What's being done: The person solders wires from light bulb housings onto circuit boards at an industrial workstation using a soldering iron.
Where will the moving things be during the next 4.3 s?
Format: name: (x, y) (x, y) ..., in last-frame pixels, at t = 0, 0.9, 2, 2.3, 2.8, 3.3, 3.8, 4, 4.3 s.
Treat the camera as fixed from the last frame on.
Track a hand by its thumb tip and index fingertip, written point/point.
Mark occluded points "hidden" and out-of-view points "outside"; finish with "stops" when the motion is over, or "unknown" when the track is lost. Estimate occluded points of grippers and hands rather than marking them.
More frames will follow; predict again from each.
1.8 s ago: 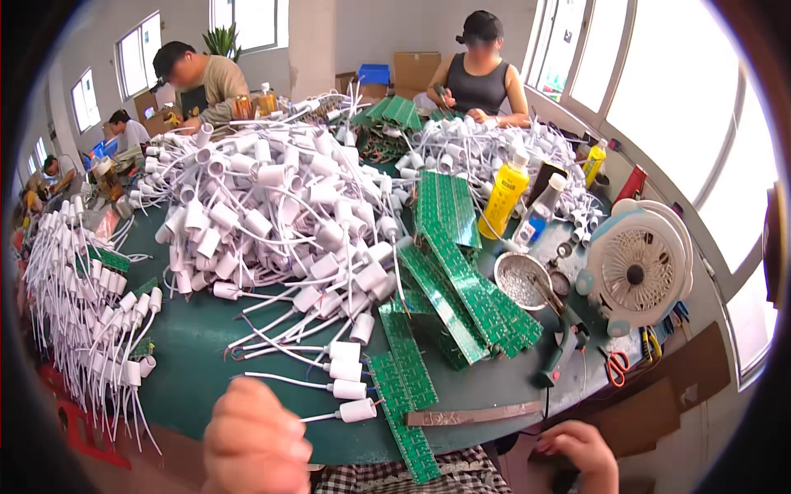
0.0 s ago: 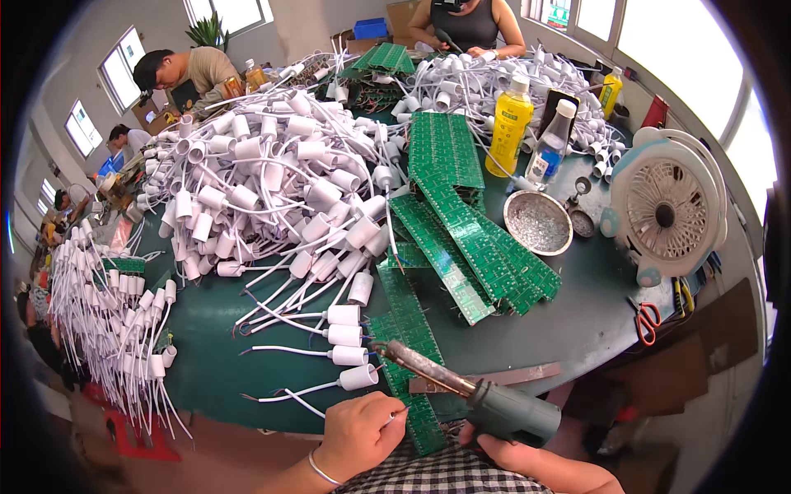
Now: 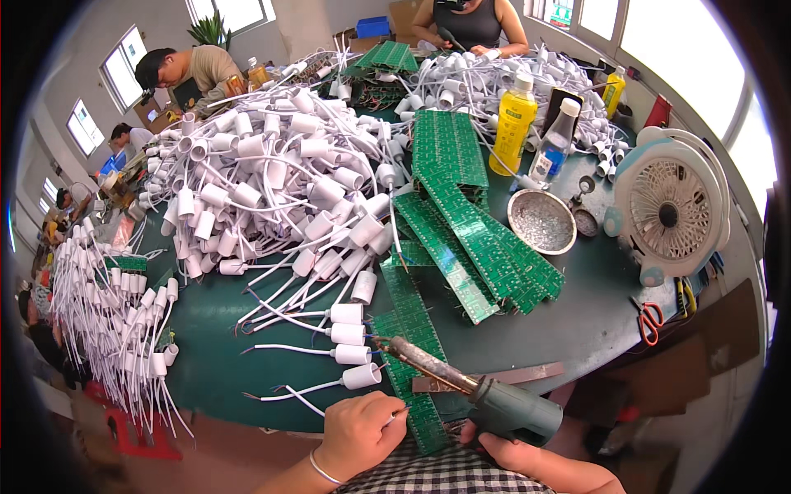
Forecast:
green soldering iron: (497, 401) (444, 344) (431, 432) (417, 434) (423, 445) (442, 443) (451, 444) (439, 443) (426, 438)
white bulb housing with wire: (393, 417) (367, 395) hidden hidden hidden hidden hidden hidden hidden
left hand: (402, 416)/(398, 410) (385, 413)/(387, 406) (386, 387)/(383, 385) stops
right hand: (484, 441)/(467, 432) (530, 418)/(515, 369) (480, 463)/(490, 430) (475, 462)/(489, 429) (475, 463)/(488, 432) (480, 460)/(488, 435) (484, 458)/(492, 436) (475, 464)/(492, 431) (472, 464)/(489, 429)

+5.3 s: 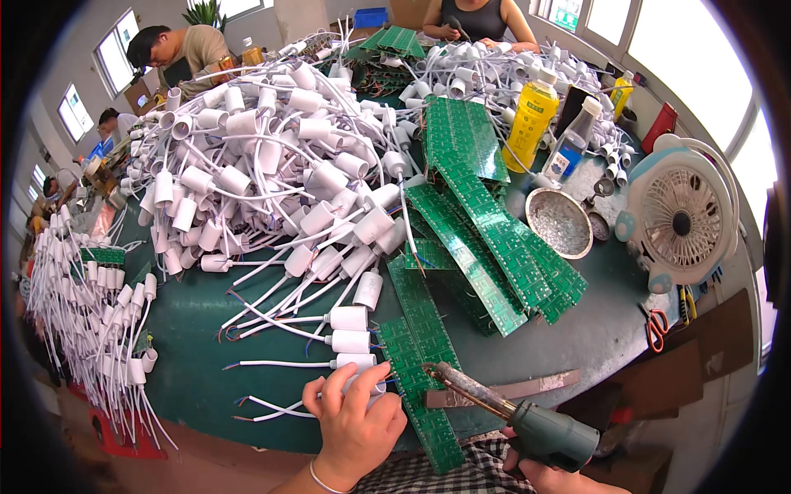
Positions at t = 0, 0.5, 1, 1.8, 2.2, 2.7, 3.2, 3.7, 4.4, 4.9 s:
green soldering iron: (534, 424) (528, 404) (512, 419) (524, 415) (545, 410) (543, 406) (549, 418) (532, 456) (507, 458) (514, 463)
white bulb housing with wire: hidden hidden hidden hidden hidden (318, 223) (371, 369) (369, 393) (375, 390) (376, 388)
left hand: (387, 406)/(391, 409) (386, 394)/(381, 380) (384, 389)/(384, 385) (386, 388)/(384, 388) (389, 383)/(385, 384) (333, 244)/(320, 231) (367, 376)/(377, 372) (394, 420)/(395, 421) (393, 414)/(395, 415) (398, 411)/(394, 415)
right hand: (517, 462)/(514, 433) (519, 446)/(512, 417) (508, 449)/(506, 438) (517, 450)/(514, 430) (529, 453)/(526, 427) (526, 445)/(527, 421) (528, 450)/(530, 425) (519, 473)/(519, 453) (500, 479)/(510, 451) (501, 482)/(509, 455)

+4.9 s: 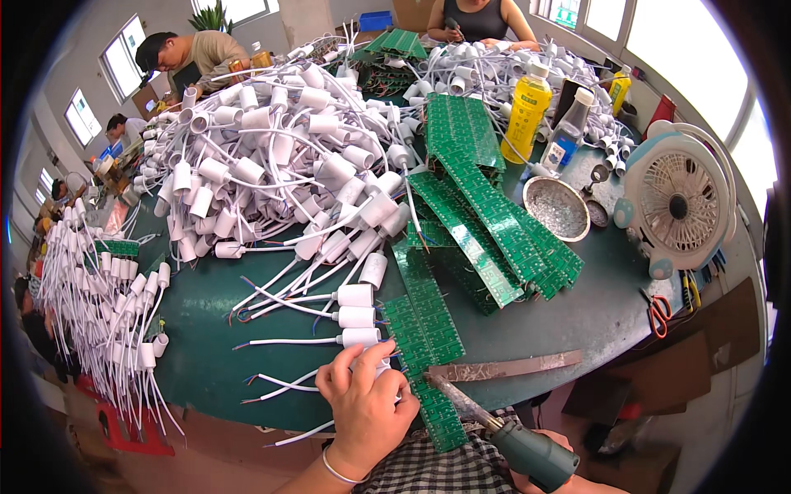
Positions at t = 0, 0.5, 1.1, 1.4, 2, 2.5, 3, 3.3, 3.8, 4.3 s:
green soldering iron: (517, 445) (516, 442) (510, 440) (505, 438) (527, 439) (532, 430) (559, 406) (554, 404) (539, 416) (530, 443)
white bulb housing with wire: (379, 368) (380, 369) (378, 380) (379, 382) (379, 383) (380, 400) (401, 359) stops
white bulb housing with wire: hidden hidden hidden hidden hidden (306, 246) (306, 246) (309, 245) (368, 410) (384, 407)
left hand: (401, 390)/(396, 393) (397, 393)/(396, 394) (400, 394)/(397, 400) (399, 398)/(399, 399) (397, 397)/(398, 401) (385, 415)/(384, 395) (334, 305)/(346, 291) (319, 252)/(303, 227) (386, 421)/(392, 411) (402, 417)/(405, 406)
right hand: (503, 465)/(511, 437) (504, 466)/(511, 440) (505, 465)/(515, 435) (501, 466)/(512, 432) (514, 456)/(519, 437) (518, 448)/(522, 428) (530, 431)/(524, 409) (525, 427)/(521, 405) (519, 442)/(518, 422) (522, 463)/(531, 438)

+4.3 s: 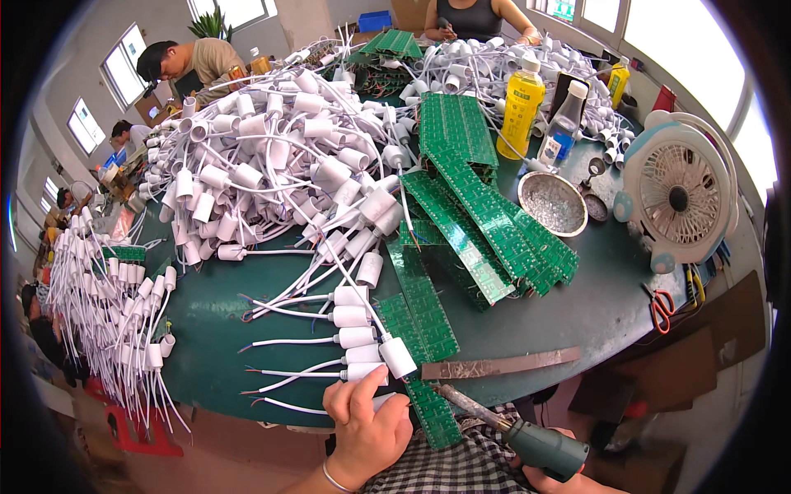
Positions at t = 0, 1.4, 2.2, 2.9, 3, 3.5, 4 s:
green soldering iron: (529, 441) (510, 445) (519, 447) (518, 445) (518, 446) (510, 447) (522, 443)
right hand: (520, 461)/(530, 435) (506, 465)/(511, 437) (511, 465)/(518, 438) (512, 469)/(524, 433) (511, 470)/(525, 433) (506, 472)/(517, 436) (514, 465)/(525, 436)

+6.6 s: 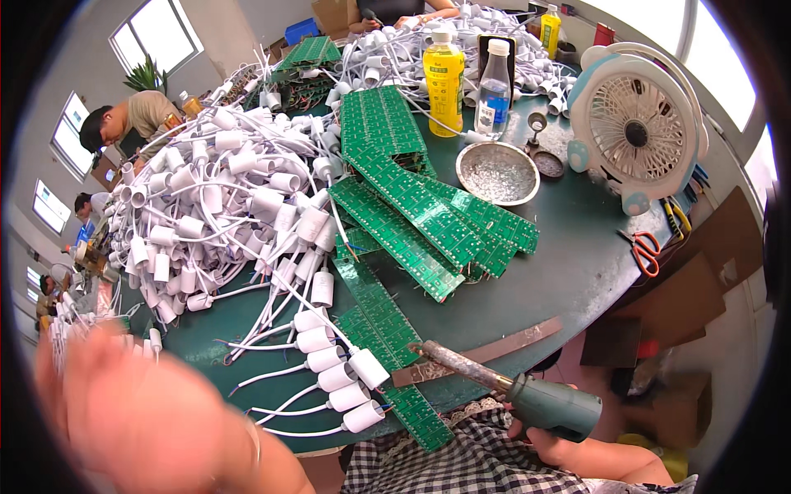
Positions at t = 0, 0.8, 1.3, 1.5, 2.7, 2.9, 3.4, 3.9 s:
green soldering iron: (534, 398) (541, 410) (537, 431) (526, 432) (528, 431) (522, 431) (523, 435) (515, 433)
white bulb housing with wire: hidden (362, 444) (368, 409) (369, 406) stops
right hand: (519, 428)/(511, 409) (537, 437)/(526, 408) (536, 450)/(538, 426) (530, 457)/(532, 421) (530, 456)/(538, 414) (528, 456)/(532, 415) (526, 458)/(529, 419) (524, 457)/(525, 417)

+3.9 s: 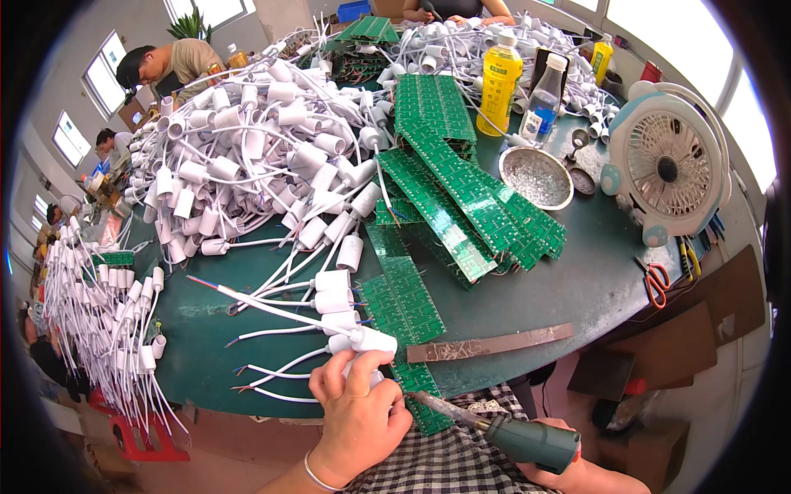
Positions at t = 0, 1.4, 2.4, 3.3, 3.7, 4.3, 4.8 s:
green soldering iron: (510, 436) (507, 447) (615, 216) (638, 274) (640, 282) (633, 298) (645, 327)
white bulb housing with wire: (373, 377) (372, 375) hidden (376, 419) stops
white bulb housing with wire: hidden hidden hidden (229, 167) (215, 166) (287, 326) (235, 362)
left hand: (393, 407)/(391, 408) (393, 407)/(391, 407) (397, 405)/(393, 403) (237, 186)/(237, 173) (148, 171)/(150, 168) (236, 330)/(229, 327) (259, 363)/(238, 348)
right hand: (514, 462)/(523, 421) (511, 472)/(520, 431) (619, 254)/(621, 235) (629, 311)/(640, 281) (628, 317)/(634, 289) (620, 336)/(626, 303) (626, 367)/(631, 326)

